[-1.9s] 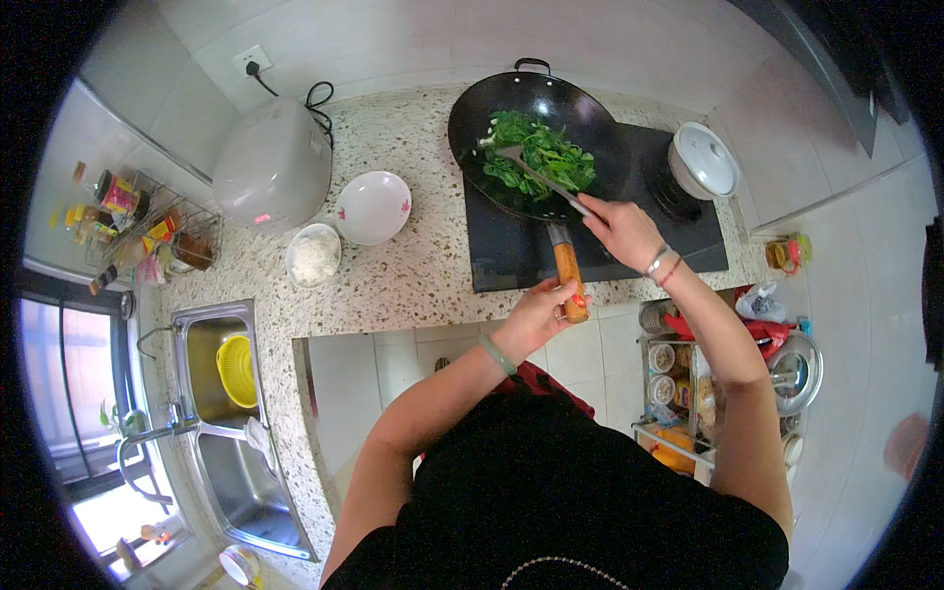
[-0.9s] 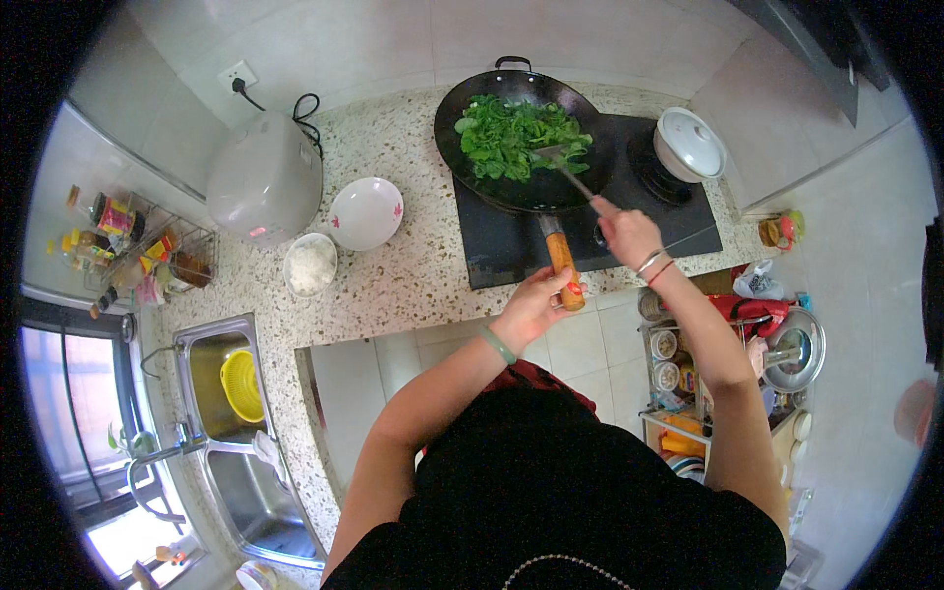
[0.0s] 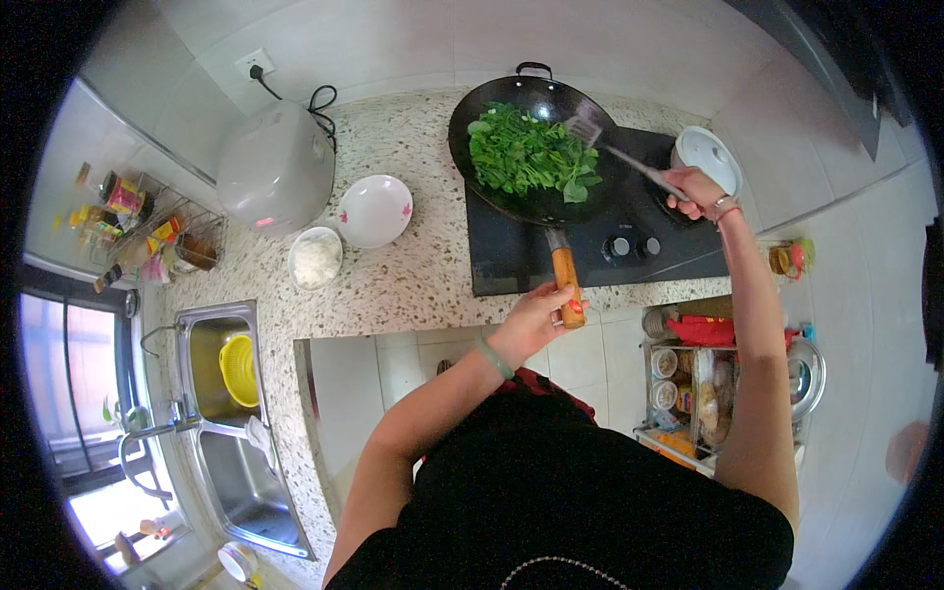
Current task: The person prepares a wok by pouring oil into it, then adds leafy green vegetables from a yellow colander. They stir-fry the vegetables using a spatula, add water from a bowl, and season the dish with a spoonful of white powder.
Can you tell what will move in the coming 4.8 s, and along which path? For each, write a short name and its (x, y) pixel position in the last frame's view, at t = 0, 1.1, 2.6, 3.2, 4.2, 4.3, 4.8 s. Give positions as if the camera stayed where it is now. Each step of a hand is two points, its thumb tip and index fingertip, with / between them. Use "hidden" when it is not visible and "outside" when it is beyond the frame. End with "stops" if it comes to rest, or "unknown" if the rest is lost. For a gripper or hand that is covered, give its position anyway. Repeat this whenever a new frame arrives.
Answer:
metal slotted spatula: (628, 159) (638, 231) (627, 165) (590, 165) (577, 199) (587, 210) (583, 221)
leafy green vegetables: (531, 153) (535, 177) (534, 154) (529, 155) (544, 165) (536, 167) (536, 149)
right hand: (667, 175)/(657, 181) (685, 280)/(674, 251) (661, 204)/(657, 198) (624, 183)/(612, 184) (606, 239)/(600, 215) (628, 253)/(621, 227) (613, 259)/(607, 235)

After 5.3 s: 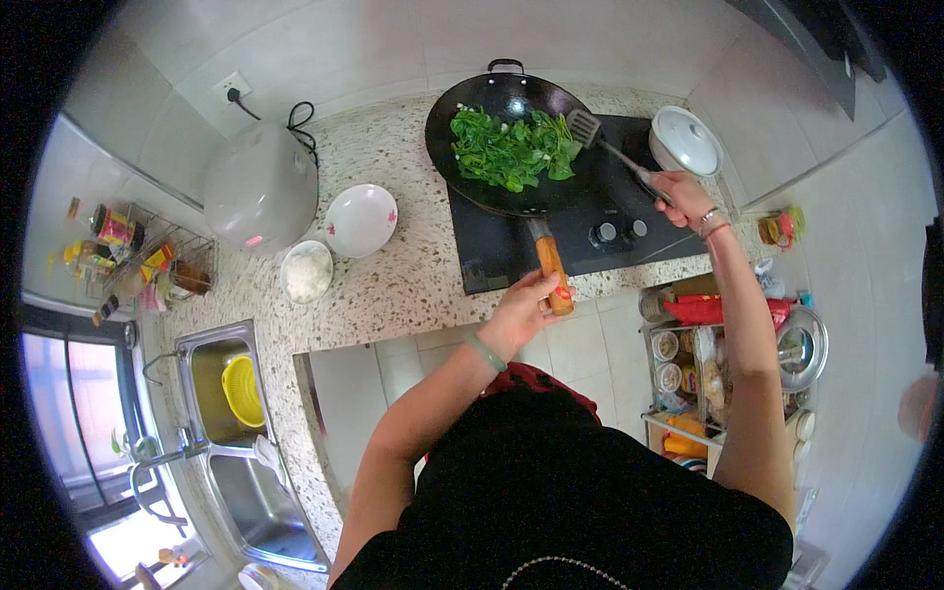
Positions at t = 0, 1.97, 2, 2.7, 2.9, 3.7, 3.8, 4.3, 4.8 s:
metal slotted spatula: (619, 155) (570, 146) (566, 147) (580, 227) (593, 235) (550, 188) (562, 176) (563, 155) (575, 209)
leafy green vegetables: (512, 147) (499, 151) (497, 152) (503, 168) (506, 169) (509, 148) (511, 149) (508, 151) (520, 156)
right hand: (654, 177)/(648, 182) (614, 158)/(613, 169) (609, 158)/(607, 169) (631, 273)/(621, 241) (643, 277)/(630, 247) (579, 226)/(570, 203) (597, 212)/(589, 191) (587, 186)/(584, 180) (624, 251)/(610, 225)

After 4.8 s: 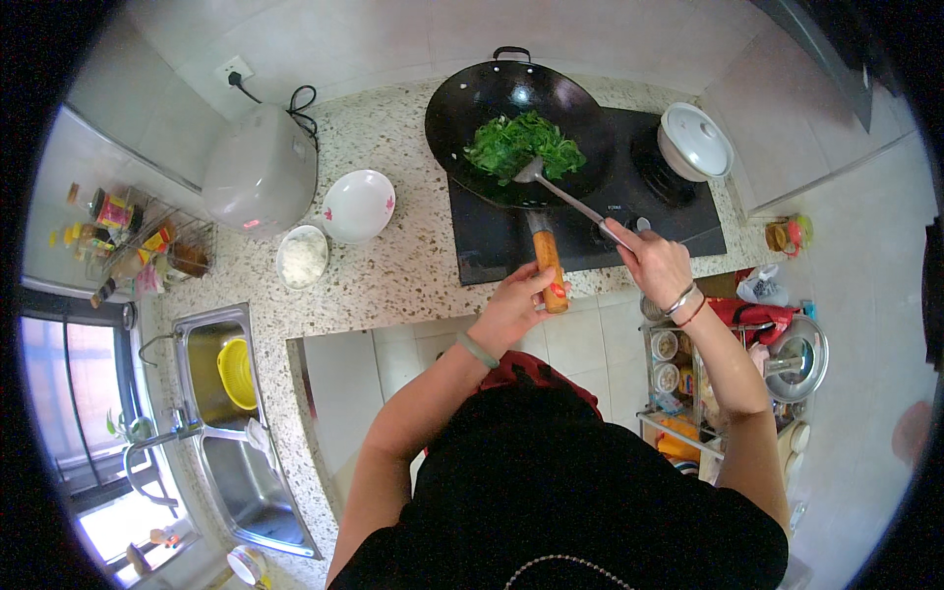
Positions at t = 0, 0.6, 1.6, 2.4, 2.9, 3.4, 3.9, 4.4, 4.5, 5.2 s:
metal slotted spatula: (575, 204) (578, 167) (574, 189) (559, 218) stops
left hand: (549, 269)/(554, 264) (546, 268)/(552, 263) (544, 268)/(549, 266) (575, 305)/(588, 300) (640, 251)/(638, 245) (639, 238)/(633, 229) (647, 242)/(637, 227) stops
right hand: (625, 249)/(611, 221) (585, 182)/(584, 165) (601, 235)/(597, 208) (631, 236)/(624, 243) (638, 211)/(652, 225) (632, 221)/(645, 227) (635, 224)/(644, 221) (639, 228)/(642, 214) stops

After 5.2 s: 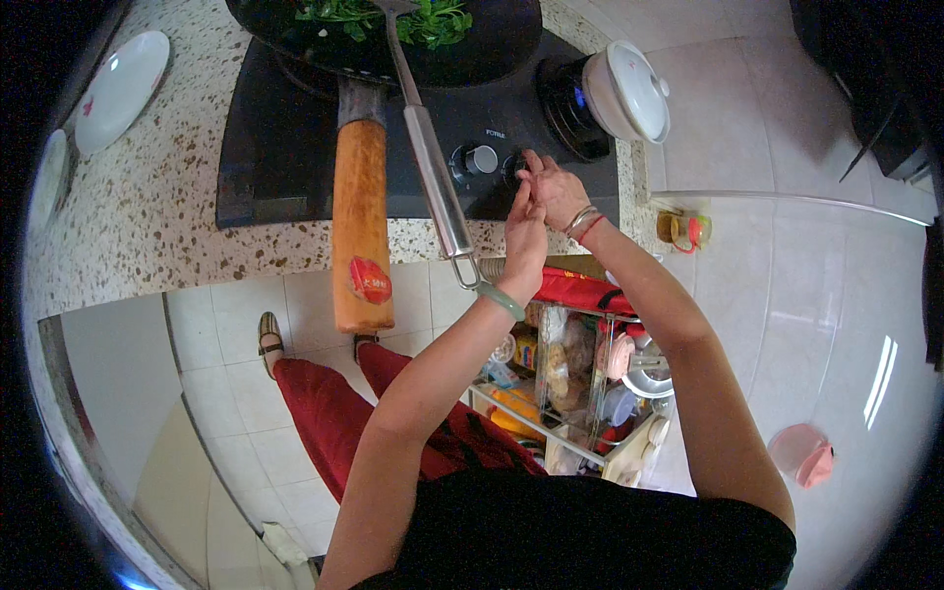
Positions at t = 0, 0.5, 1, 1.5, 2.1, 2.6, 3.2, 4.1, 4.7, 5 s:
metal slotted spatula: (416, 112) (416, 112) (416, 112) (416, 67) (417, 45) outside (438, 23) outside (422, 7) outside
black wok with wooden handle: (385, 19) (385, 19) (385, 19) (385, 19) (385, 19) outside outside outside stops
leafy green vegetables: (385, 19) (385, 19) (385, 19) (385, 19) outside outside outside (342, 7) outside outside
left hand: (543, 197)/(529, 177) (539, 197)/(527, 177) (485, 234)/(484, 214) (297, 182)/(341, 187) (340, 164)/(362, 166) (375, 140)/(310, 100) (391, 164)/(314, 134) (350, 58)/(310, 25) (379, 81)/(340, 37) (345, 78)/(309, 37)
right hand: (524, 182)/(529, 157) (522, 175)/(529, 155) (530, 169)/(532, 164) (424, 158)/(455, 111) (451, 117)/(455, 89) (514, 43)/(511, 44) (478, 73)/(471, 69) (543, 7)/outside (450, 29)/(432, 39) (543, 9)/(519, 15)

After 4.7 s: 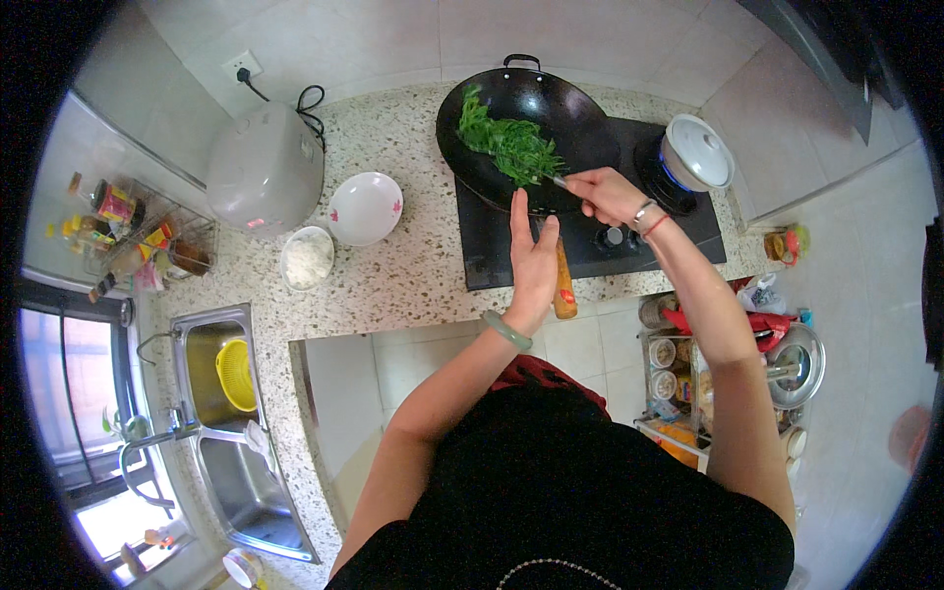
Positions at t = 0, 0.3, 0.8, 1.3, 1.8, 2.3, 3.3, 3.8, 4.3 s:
metal slotted spatula: (555, 178) (579, 133) (556, 179) (629, 179) (604, 151) (569, 186) (567, 144) (581, 184) (599, 177)
leafy green vegetables: (509, 143) (517, 142) (529, 154) (529, 158) (527, 128) (530, 142) (514, 153) (517, 154) (525, 158)
left hand: (550, 221)/(523, 197) (536, 221)/(508, 197) (542, 223)/(516, 196) (556, 222)/(530, 194) (535, 217)/(510, 191) (540, 215)/(514, 188) (539, 216)/(515, 187) (527, 217)/(503, 192) (544, 221)/(519, 191)
right hand: (570, 185)/(563, 185) (608, 152)/(599, 153) (603, 197)/(602, 186) (662, 182)/(660, 175) (634, 165)/(625, 163) (614, 206)/(612, 195) (603, 170)/(603, 156) (622, 213)/(618, 197) (644, 219)/(636, 196)

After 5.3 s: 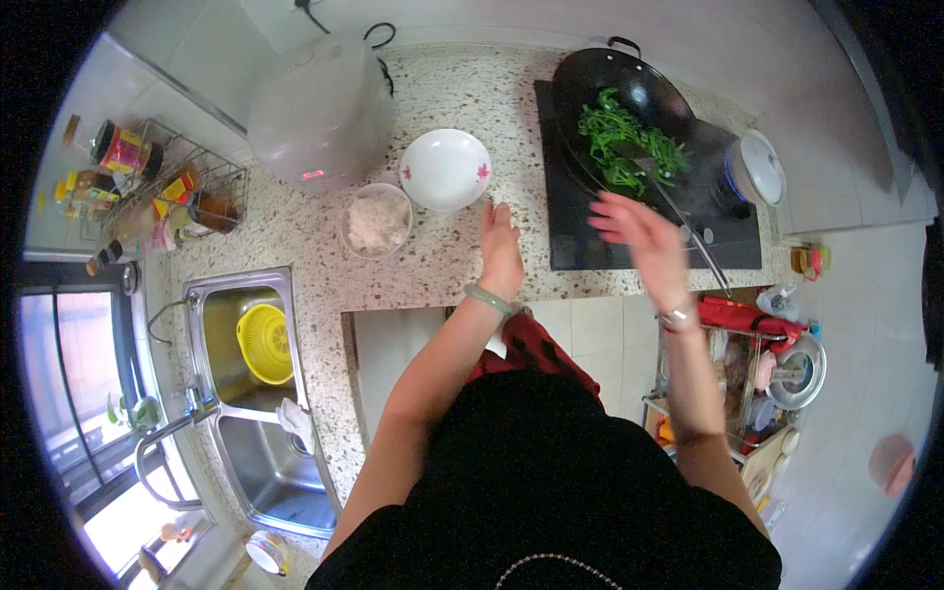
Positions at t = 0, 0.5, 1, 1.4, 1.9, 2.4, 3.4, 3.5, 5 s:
white bowl with pink flowers: (445, 168) (451, 169) (424, 184) (248, 311) (203, 356) (206, 349) (214, 347) (215, 347) (222, 337)
small thin curved faucet: (164, 308) (164, 308) (164, 308) (164, 308) (174, 302) (178, 289) (171, 299) (171, 300) (144, 338)
left hand: (502, 204)/(490, 201) (450, 205)/(436, 205) (402, 215)/(392, 202) (254, 346)/(243, 336) (215, 377)/(213, 369) (221, 367)/(220, 357) (228, 366)/(226, 355) (228, 366)/(227, 355) (212, 372)/(215, 352)
right hand: (617, 210)/(606, 196) (485, 174)/(488, 182) (488, 184)/(486, 188) (280, 256)/(289, 266) (205, 287)/(203, 278) (208, 277)/(206, 272) (202, 274)/(195, 276) (203, 273)/(194, 276) (230, 267)/(236, 278)

